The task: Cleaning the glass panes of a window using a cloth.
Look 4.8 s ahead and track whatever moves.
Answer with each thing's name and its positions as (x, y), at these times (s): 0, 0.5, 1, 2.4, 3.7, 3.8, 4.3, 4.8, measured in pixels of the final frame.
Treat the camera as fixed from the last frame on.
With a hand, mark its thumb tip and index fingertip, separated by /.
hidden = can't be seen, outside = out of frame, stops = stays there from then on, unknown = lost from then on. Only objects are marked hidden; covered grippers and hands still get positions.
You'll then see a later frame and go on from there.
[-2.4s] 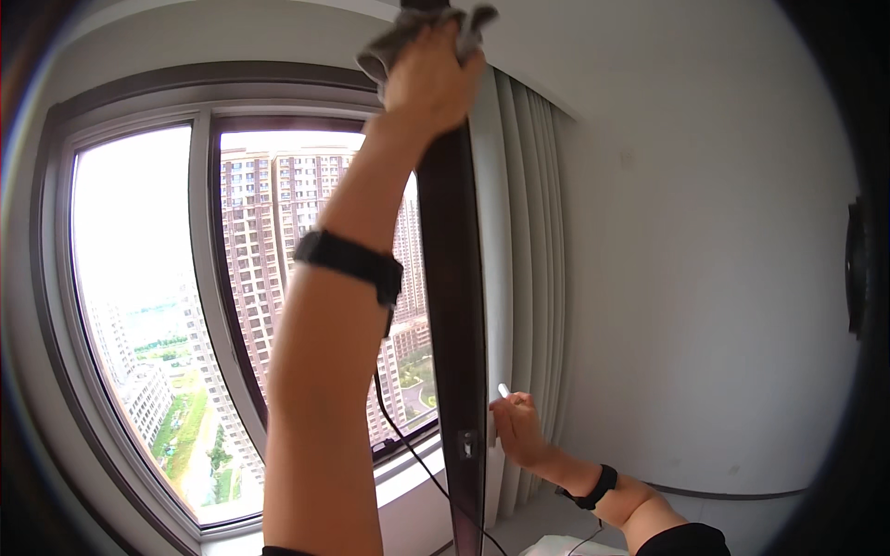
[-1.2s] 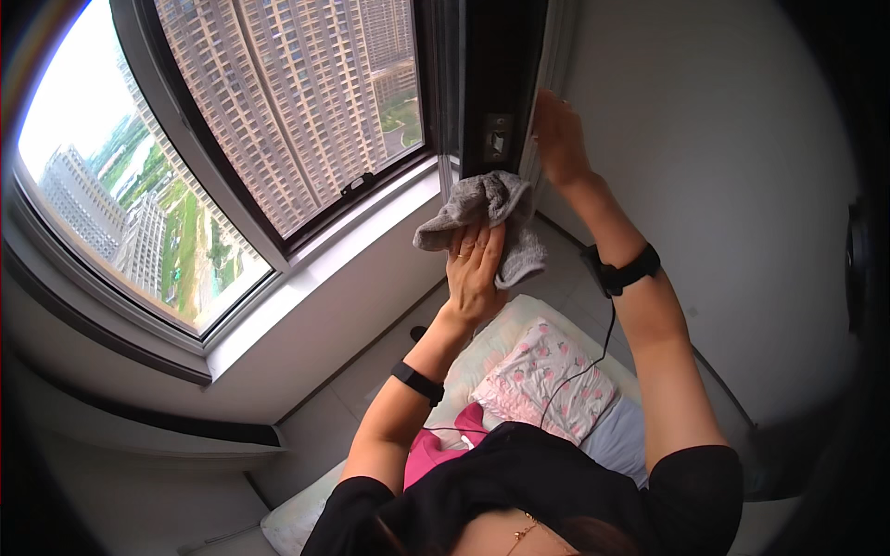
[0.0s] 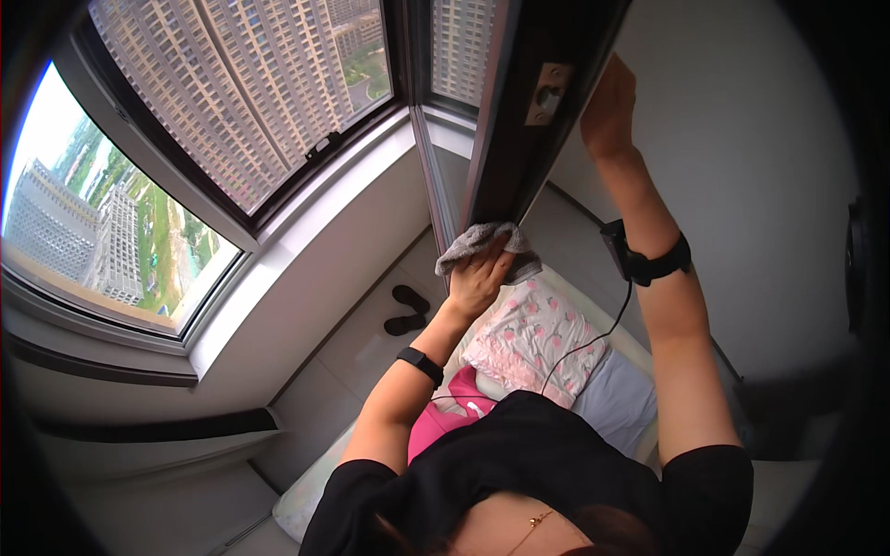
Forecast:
gray cleaning cloth: (487, 247) (448, 305) (465, 304) (493, 312) (508, 158) (531, 181) (602, 84) hidden
brown-framed glass window sash: (494, 104) (472, 150) (485, 167) (533, 165) (542, 80) (562, 83) (537, 27) outside
left hand: (498, 262)/(509, 239) (464, 316)/(471, 296) (462, 297)/(455, 283) (492, 306)/(485, 296) (533, 212)/(490, 120) (552, 226)/(527, 160) (608, 139)/(593, 58) unknown
right hand: (586, 45)/(569, 57) (615, 61)/(616, 56) (647, 57)/(644, 40) (702, 66)/(698, 51) (679, 123)/(665, 102) (687, 134)/(674, 113) (703, 59)/(681, 39) (742, 25)/(713, 0)

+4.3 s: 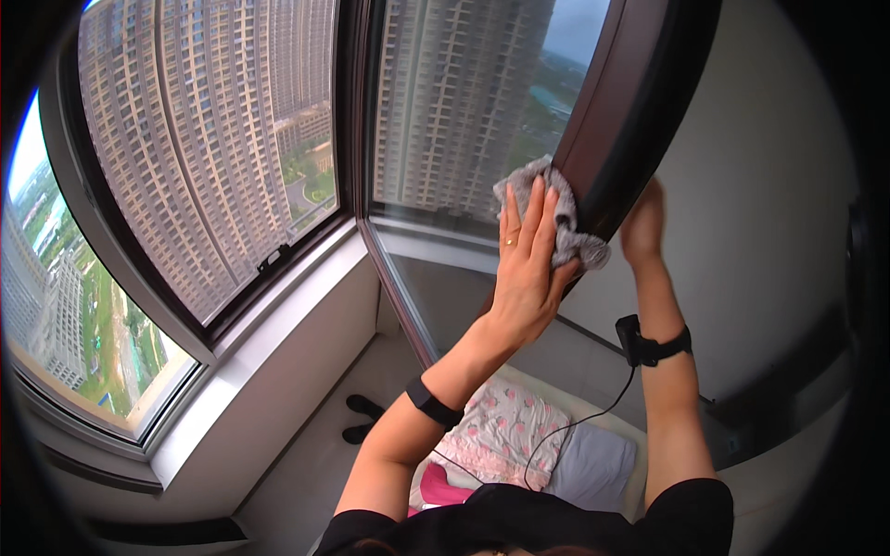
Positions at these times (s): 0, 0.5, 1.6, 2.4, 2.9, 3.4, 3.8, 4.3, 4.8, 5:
gray cleaning cloth: (551, 211) (651, 58) outside (631, 128) (612, 123) (595, 120) (647, 50) outside outside outside
brown-framed glass window sash: (487, 153) (522, 100) (550, 87) (493, 140) (483, 144) (474, 149) (506, 101) (551, 76) stops
left hand: (557, 257)/(544, 190) (664, 90)/(649, 27) unknown
right hand: (636, 162)/(615, 144) (671, 114)/(645, 97) (672, 142)/(651, 132) (686, 159)/(682, 147) unknown

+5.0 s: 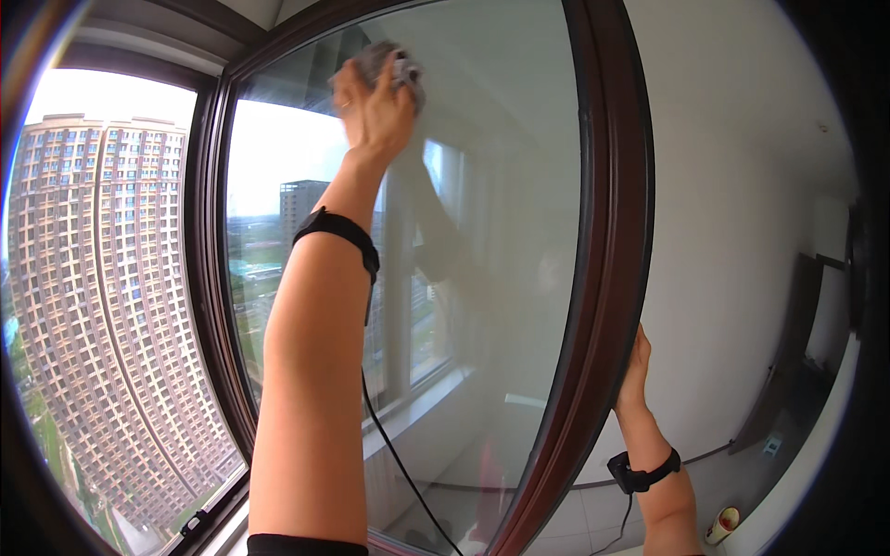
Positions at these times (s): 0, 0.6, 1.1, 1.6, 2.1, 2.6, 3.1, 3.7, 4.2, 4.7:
gray cleaning cloth: (385, 74) (531, 12) (383, 29) (257, 122) (362, 77) (434, 106) (245, 175) (571, 117) (445, 158) (235, 207)
brown-framed glass window sash: (431, 292) (470, 296) (423, 256) (431, 258) (427, 256) (421, 264) (422, 273) (411, 272) (421, 305) (413, 297)
left hand: (402, 85)/(390, 54) (546, 20)/outside (396, 38)/(392, 9) (266, 116)/(249, 109) (383, 91)/(370, 60) (442, 128)/(439, 91) (250, 184)/(246, 169) (578, 139)/(568, 97) (460, 181)/(455, 139) (251, 218)/(245, 204)
right hand: (634, 319)/(610, 319) (631, 322)/(608, 335) (639, 337)/(619, 328) (670, 341)/(661, 331) (656, 324)/(650, 314) (643, 289)/(628, 285) (654, 300)/(639, 293) (637, 285)/(617, 281) (626, 290)/(627, 277) (637, 295)/(634, 281)

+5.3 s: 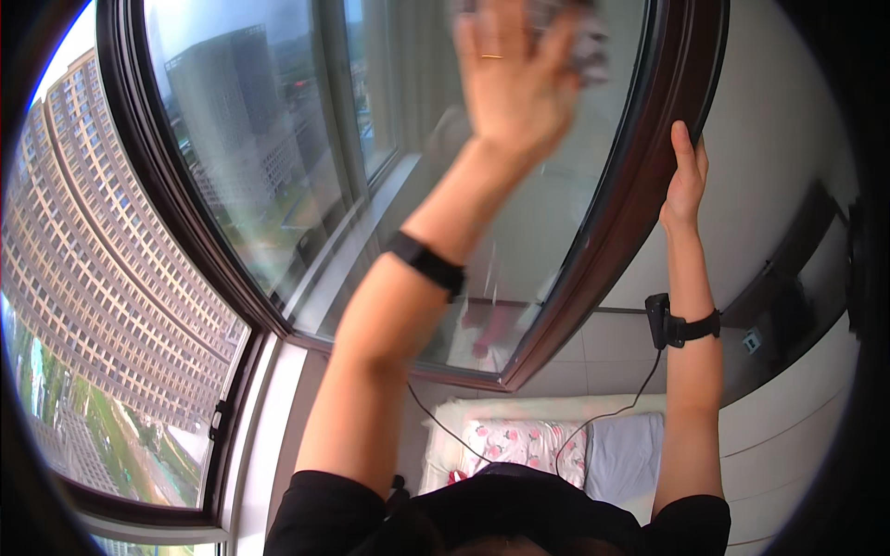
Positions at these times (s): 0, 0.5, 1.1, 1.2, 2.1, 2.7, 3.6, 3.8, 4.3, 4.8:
gray cleaning cloth: (556, 31) (492, 97) (183, 157) (201, 152) (597, 150) (360, 169) (229, 194) (308, 180) (560, 119) (543, 273)
brown-framed glass window sash: (403, 153) (451, 211) (429, 226) (430, 224) (419, 190) (422, 181) (403, 191) (402, 186) (409, 201) (426, 211)
left hand: (569, 66)/(569, 3) (485, 117)/(486, 60) (208, 165)/(186, 153) unknown
right hand: (685, 120)/(676, 99) (701, 125)/(688, 112) (719, 136)/(708, 118) (721, 136)/(711, 117) (690, 117)/(684, 106) (706, 138)/(703, 122) (696, 124)/(689, 113) (692, 123)/(686, 104) (684, 119)/(673, 100) (686, 118)/(672, 97)

